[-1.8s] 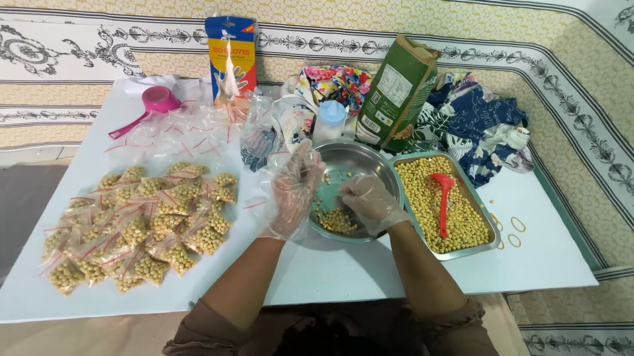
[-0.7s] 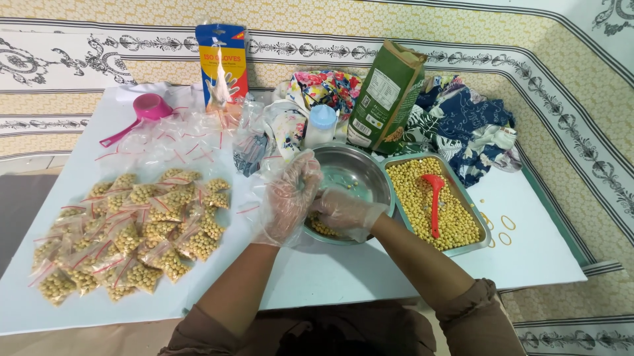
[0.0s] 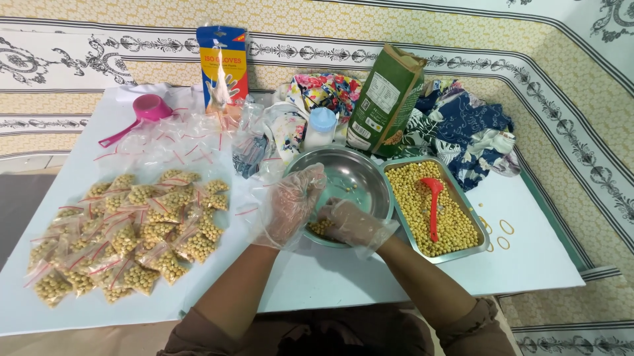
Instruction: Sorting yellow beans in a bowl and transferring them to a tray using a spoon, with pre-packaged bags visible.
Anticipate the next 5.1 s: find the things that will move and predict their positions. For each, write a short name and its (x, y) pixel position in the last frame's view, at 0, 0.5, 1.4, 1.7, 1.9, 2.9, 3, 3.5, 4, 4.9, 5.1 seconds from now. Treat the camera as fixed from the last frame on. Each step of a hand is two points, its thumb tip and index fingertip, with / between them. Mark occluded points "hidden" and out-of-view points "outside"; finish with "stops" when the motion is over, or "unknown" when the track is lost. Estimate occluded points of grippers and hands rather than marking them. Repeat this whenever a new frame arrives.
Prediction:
left hand: (327, 173)/(317, 168) (316, 182)/(316, 178) (321, 186)/(316, 175) (322, 182)/(313, 171) (326, 181)/(315, 175) (331, 174)/(320, 173) (328, 176)/(318, 177) (321, 178)/(313, 174) (320, 181)/(316, 165) (326, 176)/(299, 153) (320, 177)/(302, 154)
right hand: (321, 234)/(320, 218) (333, 190)/(328, 185) (325, 176)/(318, 165) (324, 174)/(315, 161) (321, 180)/(315, 166) (331, 166)/(324, 158) (333, 171)/(325, 163) (312, 227)/(310, 213) (319, 223)/(315, 220) (313, 176)/(313, 188) (309, 182)/(308, 189)

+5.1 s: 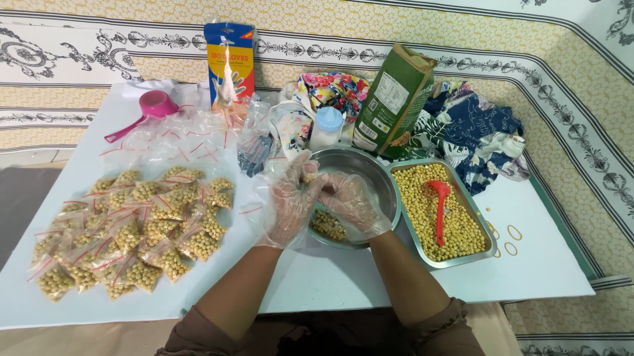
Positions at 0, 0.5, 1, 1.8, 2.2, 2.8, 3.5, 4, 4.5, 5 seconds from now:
small clear zip bag of beans: (310, 179) (309, 184) (311, 185) (318, 187) (314, 189) (316, 192) (317, 191) (317, 190) (319, 186) (320, 186)
left hand: (325, 176)/(306, 153) (328, 180)/(322, 162) (325, 179)/(324, 166) (321, 181)/(323, 162) (327, 186)/(325, 159) (329, 189)/(325, 161) (327, 184)/(324, 159) (331, 188)/(327, 162) (333, 183)/(324, 185) (330, 191)/(321, 162)
right hand: (313, 181)/(312, 188) (313, 225)/(322, 210) (326, 217)/(328, 210) (329, 184)/(321, 170) (339, 198)/(334, 188) (313, 230)/(310, 220) (326, 225)/(321, 225) (342, 187)/(334, 189) (326, 180)/(317, 170) (331, 174)/(322, 164)

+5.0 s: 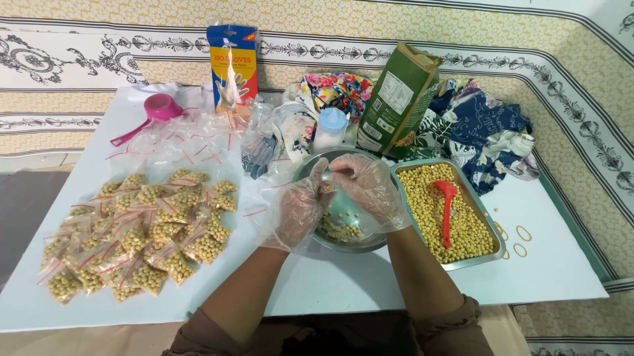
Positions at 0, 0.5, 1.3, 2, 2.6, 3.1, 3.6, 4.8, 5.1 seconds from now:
small clear zip bag of beans: (325, 188) (328, 186) (316, 173) (308, 170) (319, 182) (320, 182) (326, 189) (321, 182) (321, 183)
left hand: (334, 193)/(326, 164) (338, 194)/(332, 171) (340, 177)/(328, 165) (318, 167)/(317, 164) (346, 181)/(334, 177) (338, 179)/(331, 177) (343, 190)/(337, 191) (341, 184)/(330, 179) (343, 185)/(333, 181)
right hand: (336, 176)/(326, 166) (339, 175)/(335, 168) (347, 189)/(344, 182) (328, 229)/(322, 223) (331, 239)/(321, 221) (335, 225)/(329, 223) (349, 189)/(341, 185) (345, 171)/(338, 170) (363, 203)/(360, 203)

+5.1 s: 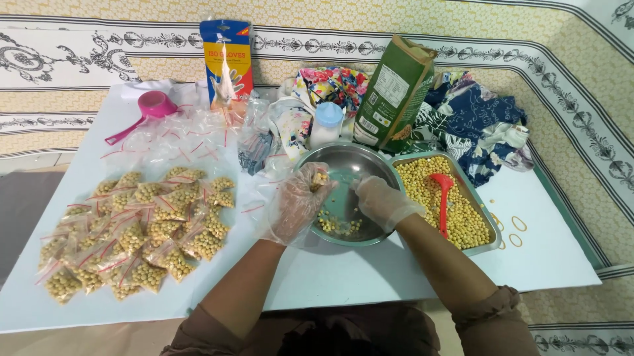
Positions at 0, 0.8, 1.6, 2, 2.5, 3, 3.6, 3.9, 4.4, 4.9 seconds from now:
left hand: (340, 179)/(330, 176) (340, 180)/(325, 167) (343, 180)/(333, 173) (343, 185)/(334, 172) (341, 185)/(331, 177) (337, 186)/(330, 183) (338, 184)/(330, 185) (339, 183)/(332, 181) (343, 179)/(336, 175) (338, 179)/(332, 163)
right hand: (360, 197)/(357, 197) (337, 231)/(318, 220) (333, 223)/(331, 218) (338, 232)/(331, 220) (339, 225)/(338, 218) (349, 188)/(344, 187) (327, 178)/(317, 172) (337, 173)/(319, 158) (331, 168)/(325, 152) (339, 171)/(332, 157)

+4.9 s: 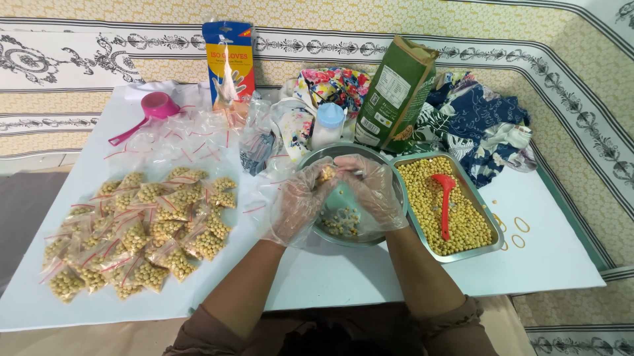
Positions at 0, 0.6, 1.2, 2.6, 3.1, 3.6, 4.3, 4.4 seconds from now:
small clear zip bag of beans: (326, 175) (332, 181) (332, 175) (329, 185) (273, 208) (207, 204) (217, 210) hidden
left hand: (339, 179)/(333, 163) (329, 172)/(330, 170) (345, 177)/(339, 171) (341, 175)/(330, 172) (275, 202)/(274, 196) (210, 213)/(207, 215) (203, 228)/(208, 213) (218, 224)/(225, 207)
right hand: (340, 170)/(333, 157) (337, 172)/(333, 156) (343, 169)/(340, 154) (336, 173)/(334, 174) (278, 198)/(279, 196) (211, 187)/(219, 186) (232, 202)/(228, 194) (244, 188)/(235, 182)

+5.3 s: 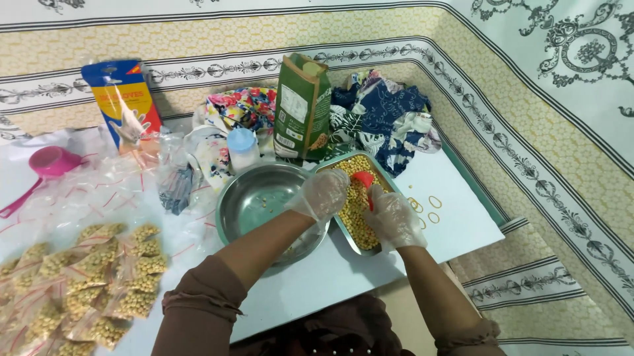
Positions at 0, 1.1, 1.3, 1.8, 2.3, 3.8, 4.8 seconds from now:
red plastic spoon: (369, 191) (390, 180) (392, 193) (392, 209) (395, 199) (264, 201) (383, 191)
left hand: (344, 190)/(336, 185) (360, 221)/(351, 206) (371, 239)/(364, 212) (362, 232)/(357, 213) (375, 224)/(368, 184) (257, 198)/(258, 193) (355, 211)/(353, 207)
right hand: (364, 215)/(369, 201) (394, 176)/(388, 179) (387, 198)/(387, 193) (396, 197)/(385, 210) (418, 183)/(413, 190) (280, 206)/(273, 206) (388, 204)/(383, 194)

